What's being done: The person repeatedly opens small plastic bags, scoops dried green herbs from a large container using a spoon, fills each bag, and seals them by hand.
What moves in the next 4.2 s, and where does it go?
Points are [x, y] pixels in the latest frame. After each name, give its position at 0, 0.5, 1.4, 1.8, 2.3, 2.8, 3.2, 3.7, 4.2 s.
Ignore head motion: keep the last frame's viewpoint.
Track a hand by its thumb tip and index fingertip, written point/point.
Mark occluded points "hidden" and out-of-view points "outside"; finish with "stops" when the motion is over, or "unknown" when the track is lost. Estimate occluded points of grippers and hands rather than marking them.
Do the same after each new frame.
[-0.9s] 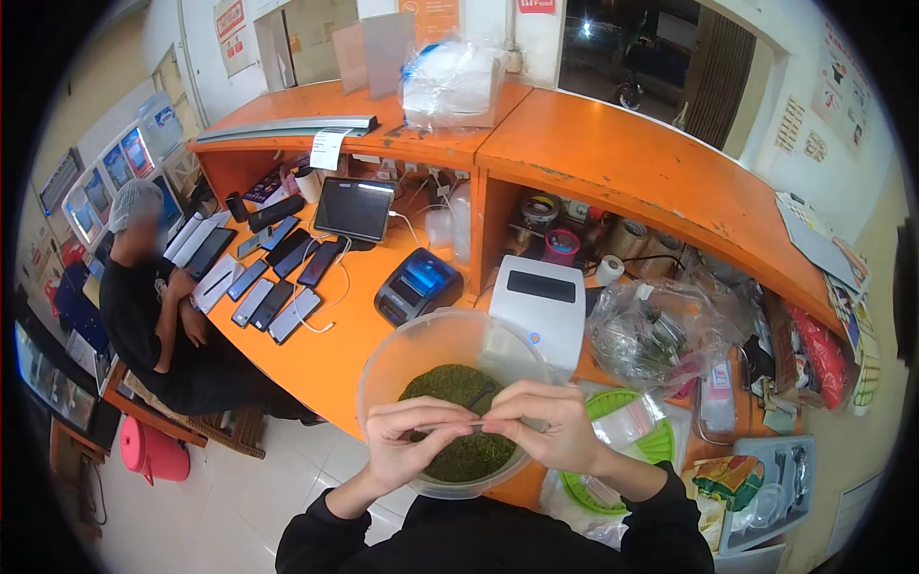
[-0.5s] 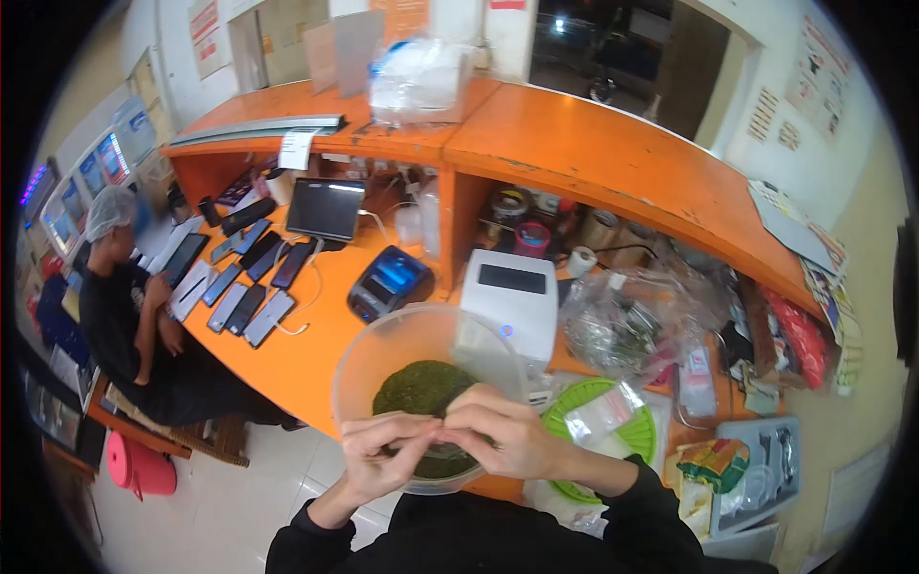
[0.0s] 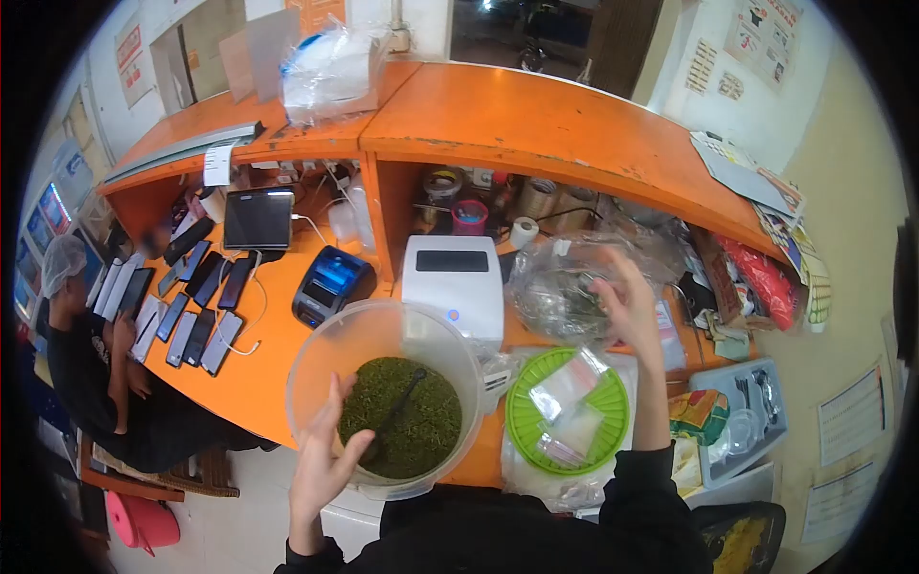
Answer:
small clear zip bag: hidden hidden [396, 405] [405, 426] [405, 408] [361, 405] [373, 389] [363, 398] [356, 402]
pack of clear plastic bags: [569, 383] [567, 384] [476, 370] [564, 388] stops
left hand: [366, 435]/[334, 372] [352, 413]/[339, 358] [373, 417]/[373, 407] [366, 409]/[374, 401] [386, 425]/[378, 412] [396, 427]/[383, 425] [375, 411]/[370, 416] [355, 402]/[326, 379] [377, 433]/[334, 372]
right hand: [599, 283]/[603, 255] [589, 406]/[593, 395] [491, 341]/[497, 339] [584, 373]/[596, 358] [432, 397]/[441, 337] [398, 431]/[386, 414] [402, 407]/[394, 400] [395, 412]/[374, 394] [371, 415]/[361, 389]

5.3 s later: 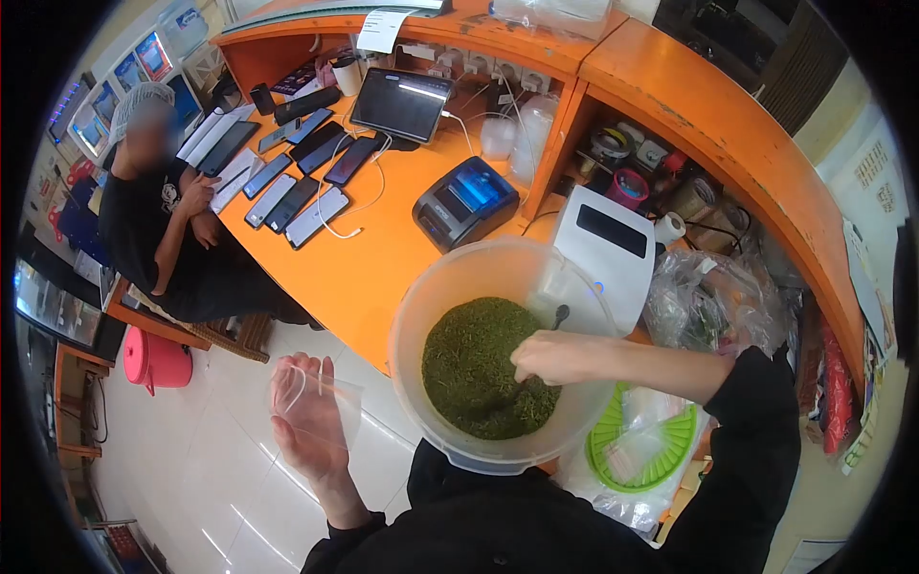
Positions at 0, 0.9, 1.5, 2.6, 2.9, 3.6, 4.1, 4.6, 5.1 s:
small clear zip bag: [319, 408] [300, 401] [302, 408] [488, 337] [490, 341] [476, 357] [502, 367] [532, 418] hidden
black long-handled spoon: [523, 377] [503, 361] [522, 380] [540, 287] [563, 277] [492, 368] stops
left hand: [267, 425]/[285, 355] [245, 417]/[264, 349] [253, 427]/[266, 355] [515, 354]/[507, 287] [493, 310]/[528, 275] [498, 357]/[511, 333] [502, 343]/[507, 333] [516, 381]/[530, 379] [454, 374]/[461, 307]
right hand: [533, 372]/[525, 376] [513, 354]/[502, 359] [532, 377]/[519, 381] [575, 307]/[559, 286] [614, 324]/[607, 301] [540, 346]/[539, 327] [544, 345]/[541, 336] [561, 384]/[548, 378] [754, 355]/[764, 344]

